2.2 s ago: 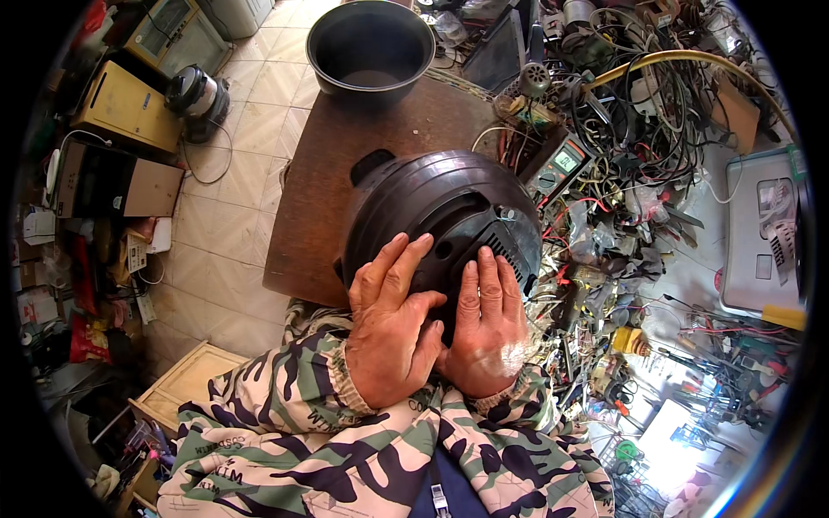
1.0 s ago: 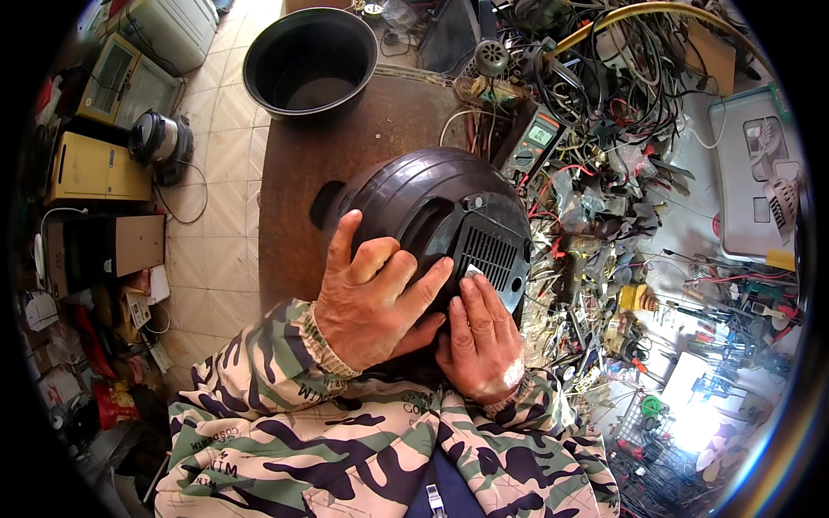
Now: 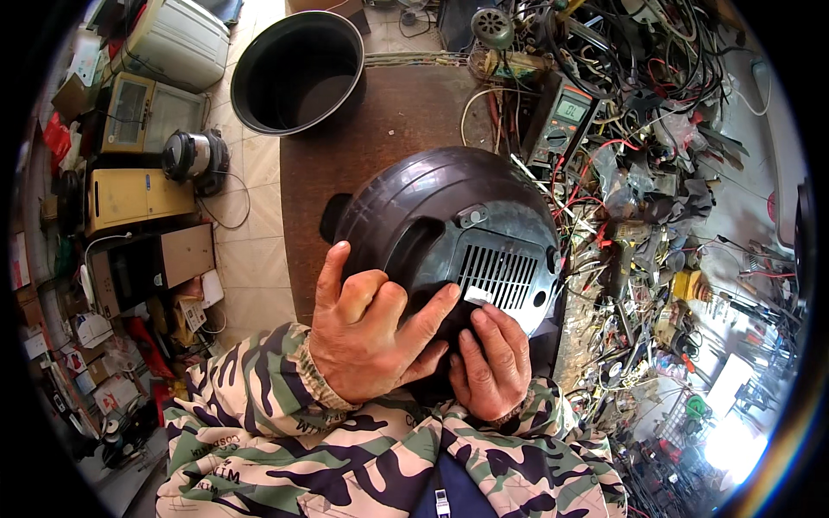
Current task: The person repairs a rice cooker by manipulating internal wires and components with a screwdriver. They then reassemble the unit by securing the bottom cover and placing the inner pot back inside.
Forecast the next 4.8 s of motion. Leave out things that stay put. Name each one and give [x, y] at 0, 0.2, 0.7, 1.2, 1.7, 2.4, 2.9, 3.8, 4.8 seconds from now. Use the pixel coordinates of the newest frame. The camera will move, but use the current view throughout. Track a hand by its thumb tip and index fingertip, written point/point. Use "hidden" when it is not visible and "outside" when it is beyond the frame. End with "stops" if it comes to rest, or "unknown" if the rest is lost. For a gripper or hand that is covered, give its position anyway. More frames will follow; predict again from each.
pink and black rice cooker: [447, 243] [450, 244] [453, 249] [444, 261] [385, 296] [387, 298] [391, 293] [437, 272] [450, 279]
left hand: [435, 344]/[449, 292] [430, 338]/[448, 288] [427, 332]/[449, 297] [426, 355]/[444, 328] [379, 395]/[368, 372] [389, 410]/[385, 392] [395, 391]/[396, 370] [440, 338]/[463, 302] [425, 329]/[454, 300]
right hand: [456, 352]/[464, 330] [452, 358]/[469, 331] [439, 387]/[462, 348] [476, 357]/[496, 326] [488, 178]/[490, 171] [420, 113]/[417, 105] [420, 123]/[422, 119] [468, 348]/[472, 344] [463, 359]/[463, 354]

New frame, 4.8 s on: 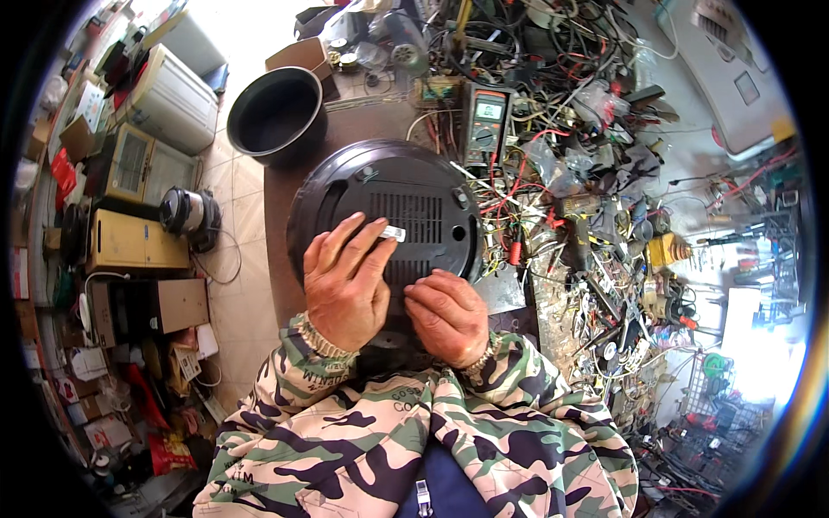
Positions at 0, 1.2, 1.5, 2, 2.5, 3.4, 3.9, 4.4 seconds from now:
pink and black rice cooker: [385, 227] [371, 227] [368, 225] [361, 222] [366, 225] [387, 224] [378, 229] [381, 227]
red-handled screwdriver: [516, 253] [516, 253] hidden hidden hidden [514, 252] [554, 231] [557, 304]
left hand: [370, 273]/[389, 241] [390, 271]/[397, 236] [398, 266]/[400, 235] [397, 266]/[400, 232] [396, 269]/[400, 236] [383, 282]/[403, 274] [390, 289]/[407, 280] [403, 300]/[408, 287]
right hand: [415, 313]/[409, 298] [418, 299]/[413, 287] [425, 296]/[426, 287] [424, 297]/[429, 295] [419, 297]/[427, 299] [509, 251]/[520, 259] [547, 237]/[558, 231] [557, 307]/[603, 269]

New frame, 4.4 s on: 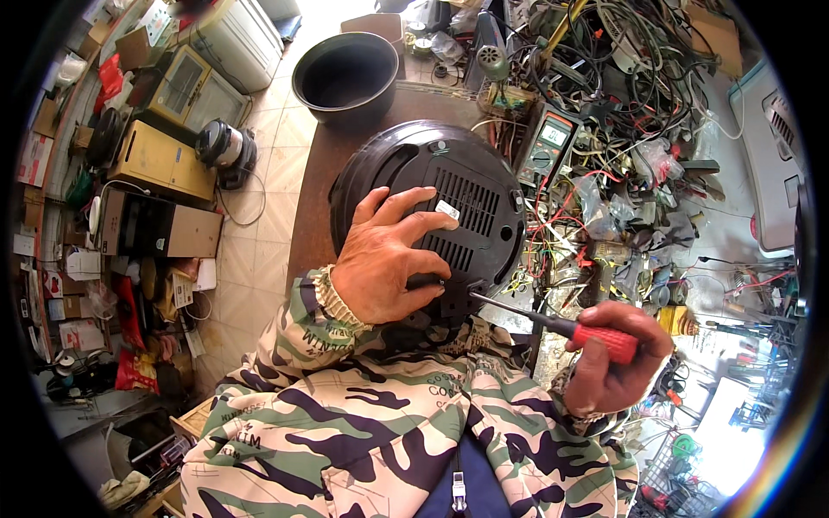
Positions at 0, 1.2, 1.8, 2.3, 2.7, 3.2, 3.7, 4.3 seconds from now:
red-handled screwdriver: [583, 335] [509, 316] [522, 301] [517, 310] [513, 304] stops
right hand: [581, 339]/[632, 314] [482, 319]/[521, 298] [503, 307]/[525, 273] [498, 310]/[524, 274] [500, 310]/[518, 271] [490, 316]/[508, 290] [498, 309]/[512, 285] [497, 314]/[510, 286]

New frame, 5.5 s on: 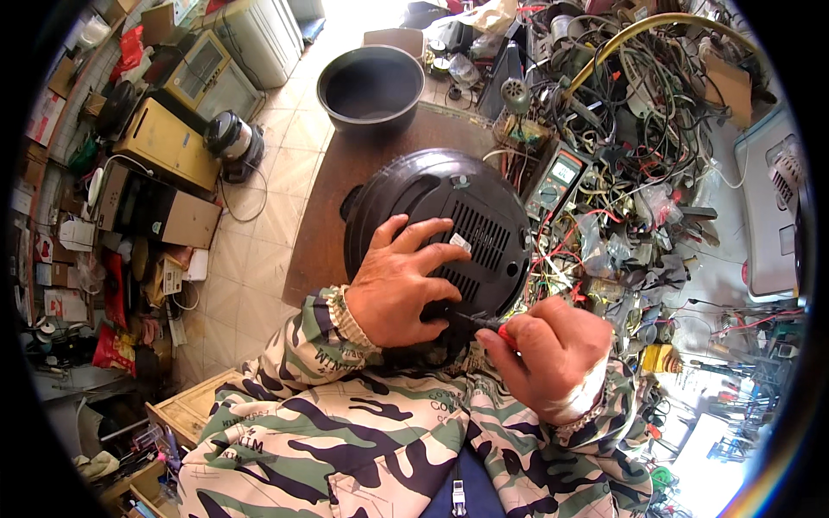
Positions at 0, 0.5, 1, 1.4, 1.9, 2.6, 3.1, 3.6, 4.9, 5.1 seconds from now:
pink and black rice cooker: [437, 240] [441, 240] [442, 243] [441, 245] [450, 261] [426, 254] [437, 267] [469, 273] [372, 245] [343, 245]
red-handled screwdriver: [505, 333] [593, 289] [520, 306] stops
left hand: [438, 323]/[449, 302] [444, 324]/[452, 307] [434, 324]/[446, 305] [434, 329]/[448, 311] [367, 240]/[371, 212] [364, 206]/[396, 226] [380, 214]/[406, 235] [396, 209]/[423, 233] [272, 227]/[281, 208] [248, 240]/[246, 212]
right hand: [493, 341]/[510, 328] [598, 280]/[599, 272] [532, 298]/[545, 289] [518, 296]/[536, 271] [526, 288]/[542, 272] [436, 310]/[504, 293] [387, 316]/[476, 276] [514, 349]/[560, 321] [490, 279]/[463, 254] [448, 245]/[417, 234]

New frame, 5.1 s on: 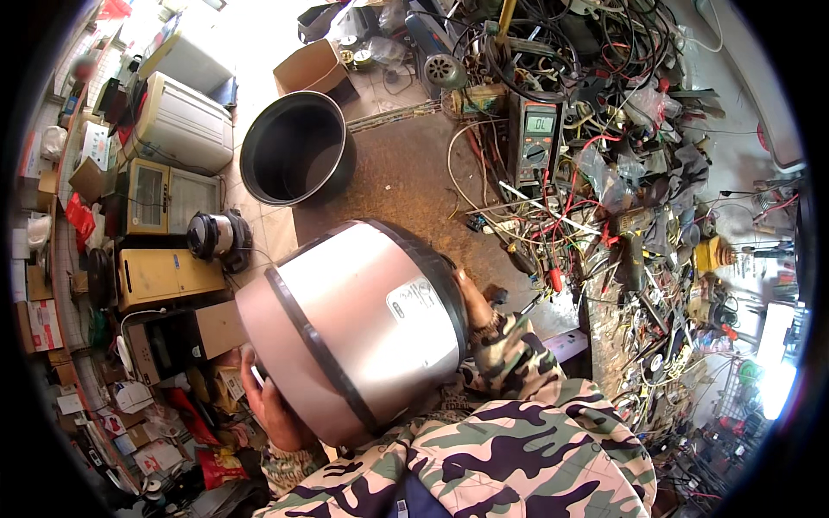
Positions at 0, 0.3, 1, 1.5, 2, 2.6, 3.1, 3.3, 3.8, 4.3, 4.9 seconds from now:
pink and black rice cooker: [352, 330] [352, 320] [372, 268] [386, 252] [385, 247] [383, 271] [367, 280] [366, 282] [361, 278] [373, 278] [386, 269]
black power cord: hidden hidden [492, 325] [492, 325] [552, 349] [549, 346] [501, 410] [470, 416] [408, 405] [495, 368] [496, 340]
left hand: [268, 379]/[253, 348] [296, 381]/[252, 339] [337, 270]/[298, 227] [337, 244]/[294, 208] [339, 235]/[296, 199] [368, 274]/[325, 234] [396, 286]/[344, 246] [405, 291]/[353, 249] [335, 313]/[287, 276] [336, 310]/[295, 266] [313, 309]/[293, 269]
right hand: [454, 269]/[419, 267] [437, 244]/[402, 250] [468, 244]/[471, 242] [497, 345]/[492, 339] [659, 376]/[654, 367] [721, 369]/[722, 350] [624, 343]/[620, 301] [600, 309]/[602, 270] [502, 270]/[517, 238] [567, 250]/[582, 240] [529, 237]/[537, 215]

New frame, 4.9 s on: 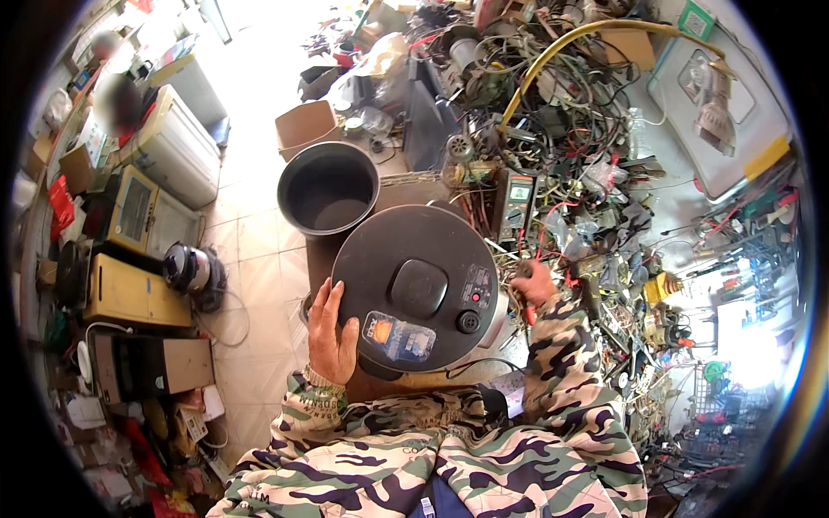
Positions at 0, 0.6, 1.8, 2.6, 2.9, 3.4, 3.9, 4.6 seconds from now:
pink and black rice cooker: [417, 287] [408, 289] [407, 306] [413, 307] stops
left hand: [350, 320]/[334, 284] [344, 321]/[324, 288] [412, 411]/[418, 401] [397, 398]/[402, 389] [395, 395]/[396, 386] [390, 396]/[393, 390] [386, 397]/[397, 379] [389, 395]/[394, 388]
right hand: [508, 280]/[512, 265] [444, 278]/[470, 241] [409, 313]/[406, 282] [408, 313]/[407, 284] [406, 312]/[404, 282] [404, 312]/[405, 284] [399, 315]/[401, 284] [407, 315]/[416, 278]

